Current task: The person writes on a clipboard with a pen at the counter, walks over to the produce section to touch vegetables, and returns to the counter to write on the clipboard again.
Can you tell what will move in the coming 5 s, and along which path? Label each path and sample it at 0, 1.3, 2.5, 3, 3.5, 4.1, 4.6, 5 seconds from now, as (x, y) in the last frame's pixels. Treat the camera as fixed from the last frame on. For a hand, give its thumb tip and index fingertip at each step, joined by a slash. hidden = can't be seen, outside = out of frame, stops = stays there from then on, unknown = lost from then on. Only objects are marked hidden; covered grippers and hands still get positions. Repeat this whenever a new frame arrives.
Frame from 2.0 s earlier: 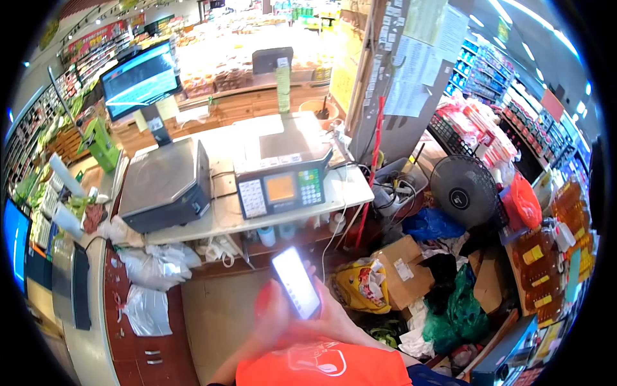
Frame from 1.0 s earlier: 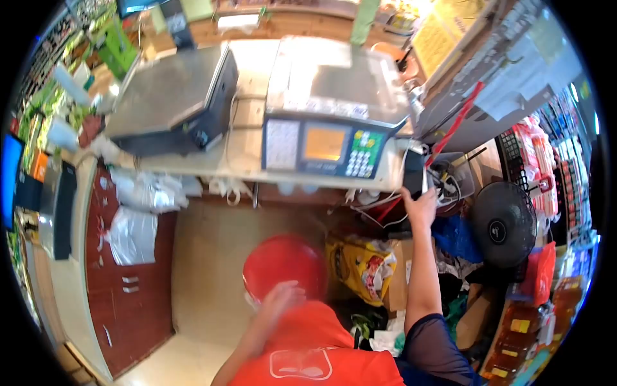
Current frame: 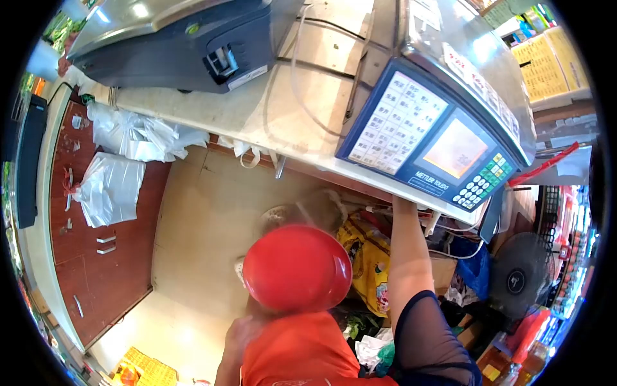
clipboard with printed form: hidden (158, 328) (80, 316) (57, 282) (56, 276) stops
red-brown wooden drawer: (70, 176) (70, 176) (70, 176) (69, 208) (42, 219) (30, 223) stops
left hand: (246, 324)/(249, 318) (139, 365)/(137, 347) (76, 347)/(76, 335) (51, 305)/(52, 298) (51, 298)/(51, 294) (50, 299)/(52, 294) (53, 300)/(56, 297) (50, 298)/(50, 295)
right hand: (411, 161)/(409, 159) outside (130, 365)/(137, 351) (71, 219)/(70, 208) (61, 243)/(62, 234) (83, 244)/(86, 241) (81, 247)/(85, 245) (75, 248)/(80, 247)

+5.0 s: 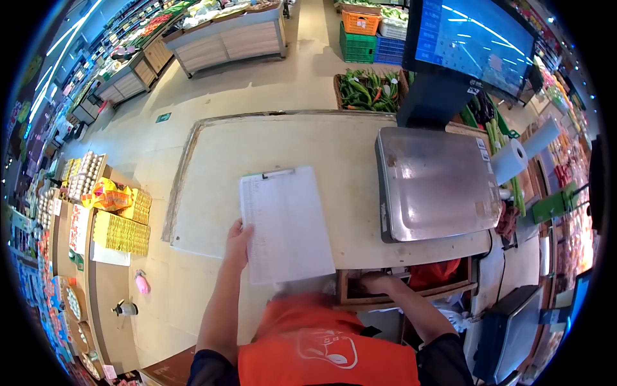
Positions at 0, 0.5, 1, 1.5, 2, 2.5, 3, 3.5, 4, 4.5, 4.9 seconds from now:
clipboard with printed form: (286, 225) (244, 211) (240, 212) stops
ballpoint pen: hidden (315, 239) (225, 195) (239, 187) (231, 165) (215, 150) (227, 164) (224, 172) stops
left hand: (252, 227)/(253, 219) (209, 213)/(210, 204) (199, 216)/(197, 204) (197, 221)/(194, 211) (190, 186)/(179, 175) (198, 186)/(184, 170) (198, 186)/(184, 169) unknown
right hand: (359, 287)/(357, 286) (313, 228)/(315, 206) (224, 166)/(229, 154) (228, 150)/(228, 154) (236, 147)/(230, 159) (212, 146)/(209, 147) (214, 166)/(215, 164) (212, 169)/(214, 168) (207, 173)/(206, 168) (213, 171)/(214, 168) (211, 171)/(212, 169)

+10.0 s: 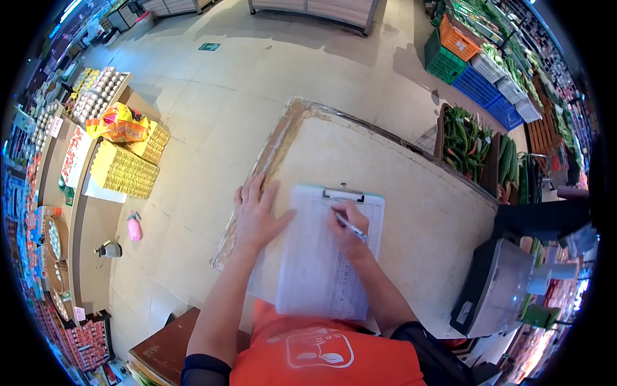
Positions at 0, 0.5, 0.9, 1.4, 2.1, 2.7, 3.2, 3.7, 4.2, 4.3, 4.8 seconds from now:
ballpoint pen: (350, 225) (346, 228) (347, 227) (351, 226) (348, 231) (345, 232) (353, 237) (342, 261) (342, 261) (343, 263) (338, 267)
right hand: (330, 211)/(335, 211) (327, 214)/(333, 213) (327, 214)/(333, 213) (333, 210)/(339, 211) (328, 218)/(333, 216) (326, 219)/(332, 217) (332, 225)/(337, 222) (322, 247)/(328, 243) (323, 249)/(328, 245) (322, 251)/(326, 247) (322, 256)/(325, 250)

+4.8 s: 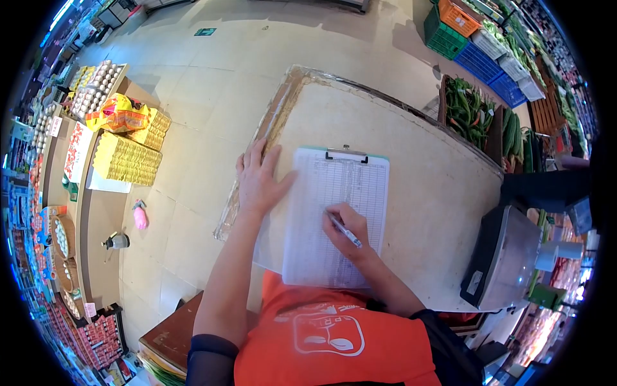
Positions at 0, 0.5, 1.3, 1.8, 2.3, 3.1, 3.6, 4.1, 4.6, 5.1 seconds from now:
ballpoint pen: (344, 230) (346, 231) (348, 240) (346, 240) (351, 237) (345, 244) (351, 247) (342, 263) stops
right hand: (327, 219)/(330, 212) (326, 219)/(329, 213) (328, 224)/(333, 222) (327, 225)/(332, 223) (330, 223)/(336, 221) (326, 233)/(328, 228) (331, 235)/(335, 230) (324, 249)/(328, 245) stops

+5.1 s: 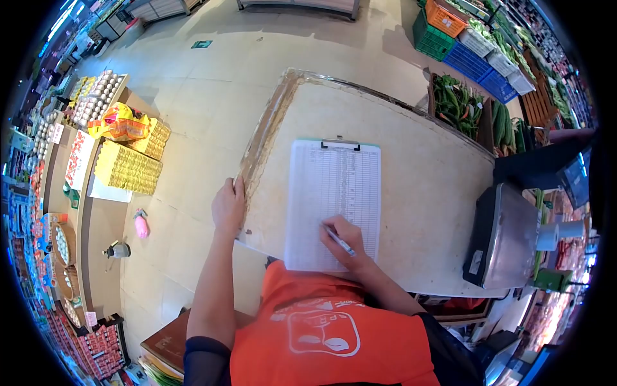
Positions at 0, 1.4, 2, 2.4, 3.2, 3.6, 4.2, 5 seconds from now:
ballpoint pen: (340, 241) (344, 244) (341, 244) (348, 245) (343, 246) (347, 249) (345, 248) (346, 255)
right hand: (323, 231)/(326, 227) (325, 232)/(329, 228) (324, 233)/(328, 229) (329, 231)/(334, 227) (325, 232)/(330, 229) (327, 237)/(330, 233) (325, 239)/(329, 234) (324, 243)/(329, 242)

